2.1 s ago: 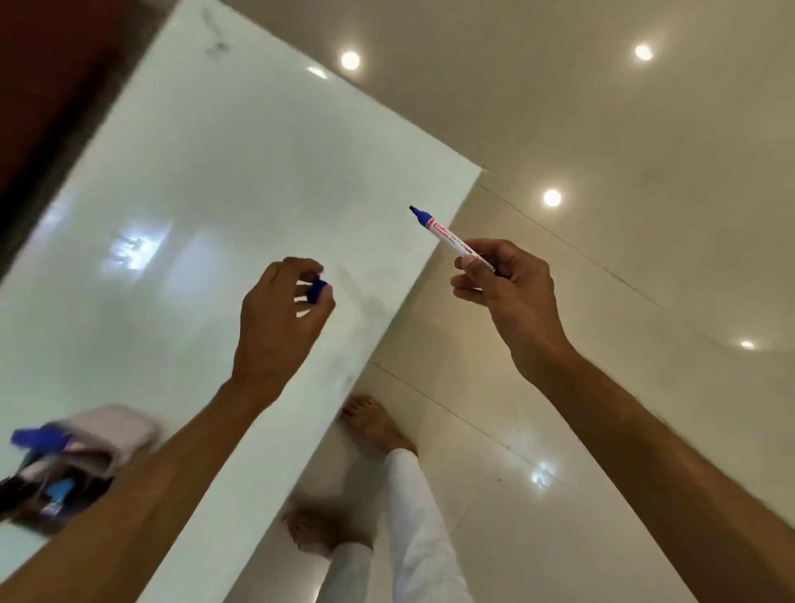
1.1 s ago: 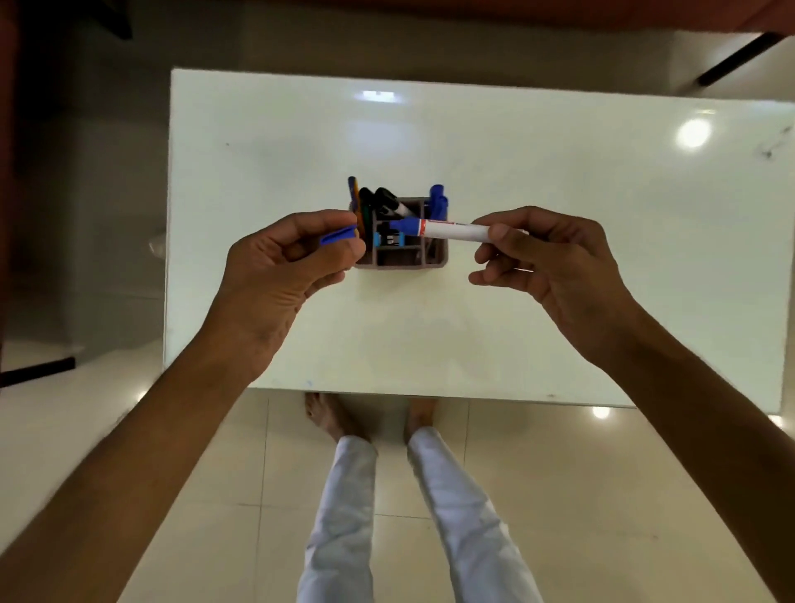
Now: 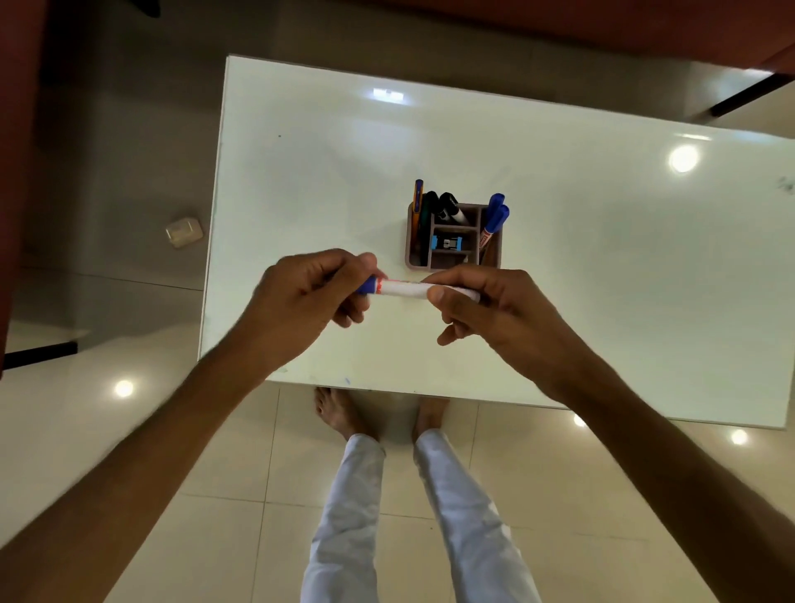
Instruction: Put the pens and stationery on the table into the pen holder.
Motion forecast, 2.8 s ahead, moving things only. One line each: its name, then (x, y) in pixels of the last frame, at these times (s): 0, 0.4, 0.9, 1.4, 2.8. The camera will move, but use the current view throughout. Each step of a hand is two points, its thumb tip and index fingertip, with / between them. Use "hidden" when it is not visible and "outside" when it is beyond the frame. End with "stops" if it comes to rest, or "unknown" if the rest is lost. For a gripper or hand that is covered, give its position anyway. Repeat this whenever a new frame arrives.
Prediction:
white marker with blue tip: (412, 290) (412, 310) (455, 300) (525, 243) (482, 295)
blue marker cap: (366, 285) (375, 317) (439, 272) (551, 228) (495, 279)
left hand: (372, 263)/(380, 286) (364, 269)/(378, 302) (345, 244)/(366, 282) (285, 270)/(319, 302) (316, 475)/(322, 489)
right hand: (436, 293)/(422, 292) (425, 298)/(421, 304) (455, 309)/(465, 315) (521, 238)/(516, 242) (440, 475)/(429, 477)

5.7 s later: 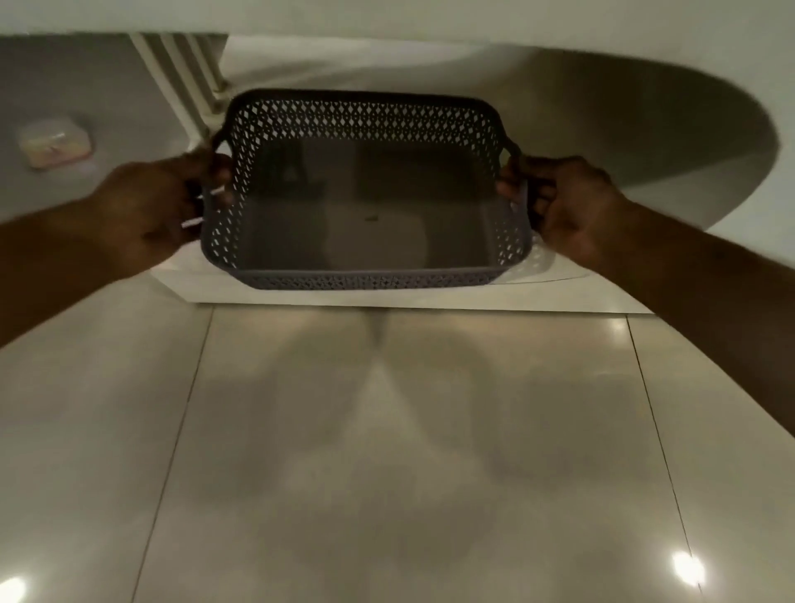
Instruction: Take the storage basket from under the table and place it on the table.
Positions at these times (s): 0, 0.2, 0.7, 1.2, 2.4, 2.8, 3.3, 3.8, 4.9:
gray perforated storage basket: (366, 193) (365, 224) (382, 465) hidden hidden outside outside outside outside
left hand: (210, 157)/(229, 167) (192, 209)/(211, 212) (43, 509)/(134, 449) unknown
right hand: (517, 163)/(508, 159) (530, 210)/(516, 203) (705, 450)/(637, 445) unknown

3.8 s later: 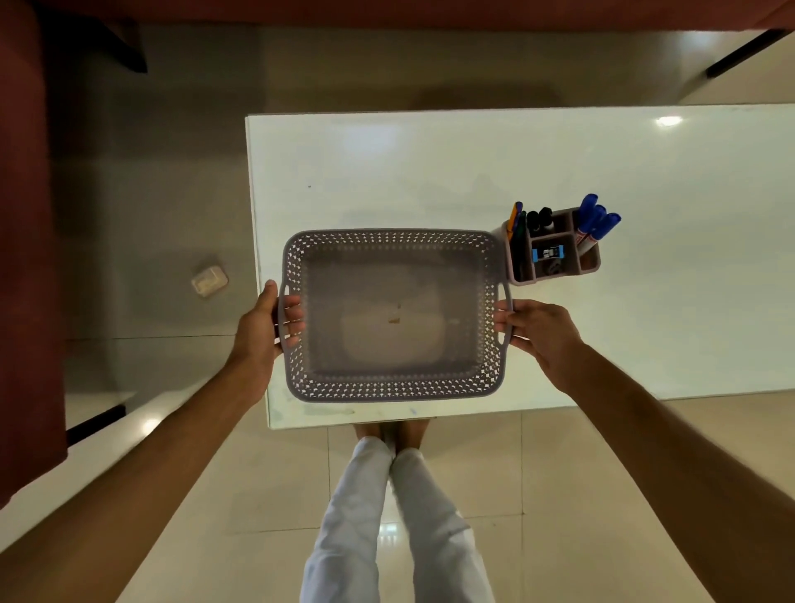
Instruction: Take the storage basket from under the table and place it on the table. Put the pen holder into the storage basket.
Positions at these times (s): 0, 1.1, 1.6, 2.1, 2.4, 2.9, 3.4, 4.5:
mauve pen holder with pens: (550, 246) (550, 246) (550, 246) (569, 239) (569, 230) (444, 300) (392, 285) (378, 287)
gray perforated storage basket: (395, 315) (399, 323) (397, 322) (411, 325) (428, 327) stops
left hand: (275, 285)/(303, 304) (271, 306)/(306, 317) (268, 320)/(289, 321) (269, 327)/(306, 333) (301, 332)/(329, 340) (327, 354)/(324, 345) (328, 359)/(320, 339) (330, 354)/(322, 333)
right hand: (505, 318)/(498, 311) (559, 271)/(542, 279) (595, 257)/(586, 263) (619, 256)/(612, 260) (628, 253)/(620, 251) (491, 313)/(486, 322) (438, 303)/(427, 306) (433, 338)/(422, 323)

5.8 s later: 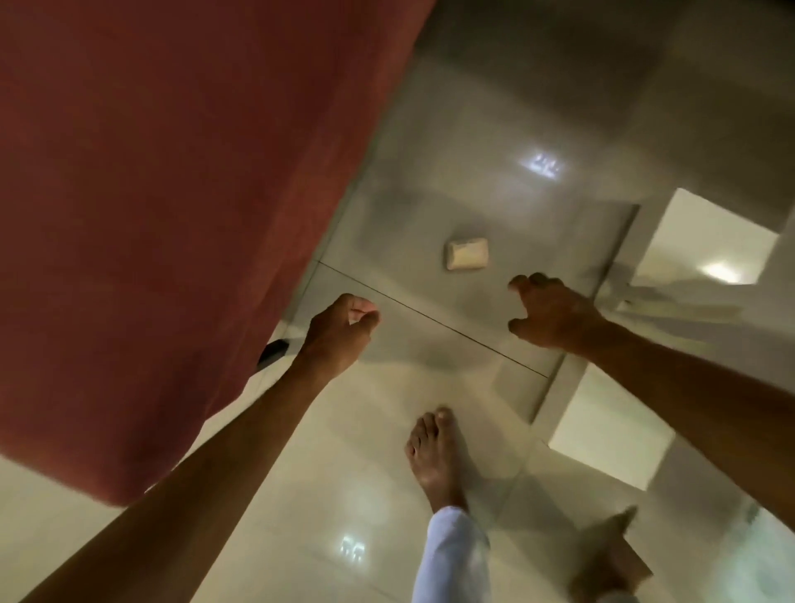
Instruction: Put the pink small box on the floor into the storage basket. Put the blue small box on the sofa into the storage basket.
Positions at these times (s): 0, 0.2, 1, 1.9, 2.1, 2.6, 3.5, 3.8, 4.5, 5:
small pink-lidded box: (467, 254) (467, 254) (488, 394) outside outside outside outside stops
left hand: (380, 314)/(375, 310) (389, 298)/(386, 295) (398, 305)/(384, 293) outside outside outside outside unknown
right hand: (509, 326)/(515, 287) (485, 280)/(488, 229) (485, 373)/(466, 390) outside outside outside outside unknown

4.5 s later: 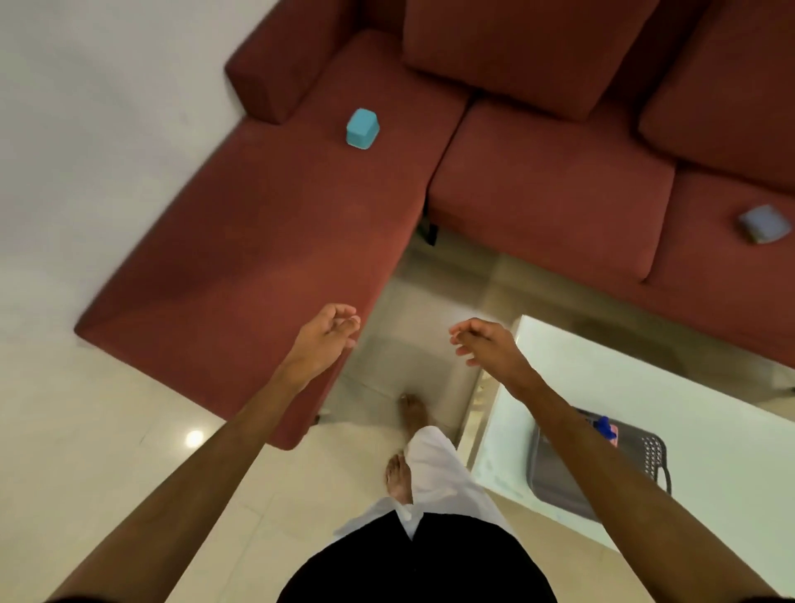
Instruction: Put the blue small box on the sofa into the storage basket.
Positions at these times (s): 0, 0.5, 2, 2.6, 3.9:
small blue box with pale lid: (361, 128) (361, 128) (354, 115) (383, 123) (569, 477)
left hand: (356, 319)/(357, 313) (353, 239)/(357, 241) (298, 180)/(303, 181) (347, 107)/(348, 119) (583, 433)/(568, 433)
right hand: (462, 334)/(453, 336) (456, 209)/(448, 210) (340, 131)/(343, 122) (403, 88)/(394, 109) (593, 498)/(580, 496)

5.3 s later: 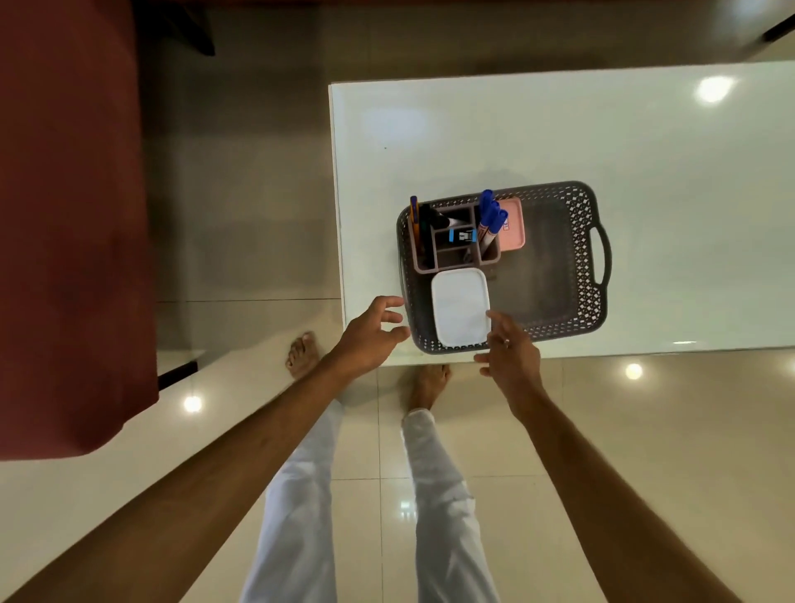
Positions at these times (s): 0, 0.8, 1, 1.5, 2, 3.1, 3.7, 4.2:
left hand: (409, 328)/(403, 304) (344, 360)/(352, 354) (324, 373)/(337, 368) (174, 335)/(220, 338) (461, 324)/(476, 316) outside outside outside
right hand: (498, 337)/(489, 316) (488, 389)/(473, 370) (507, 424)/(485, 394) (511, 492)/(476, 445) outside unknown

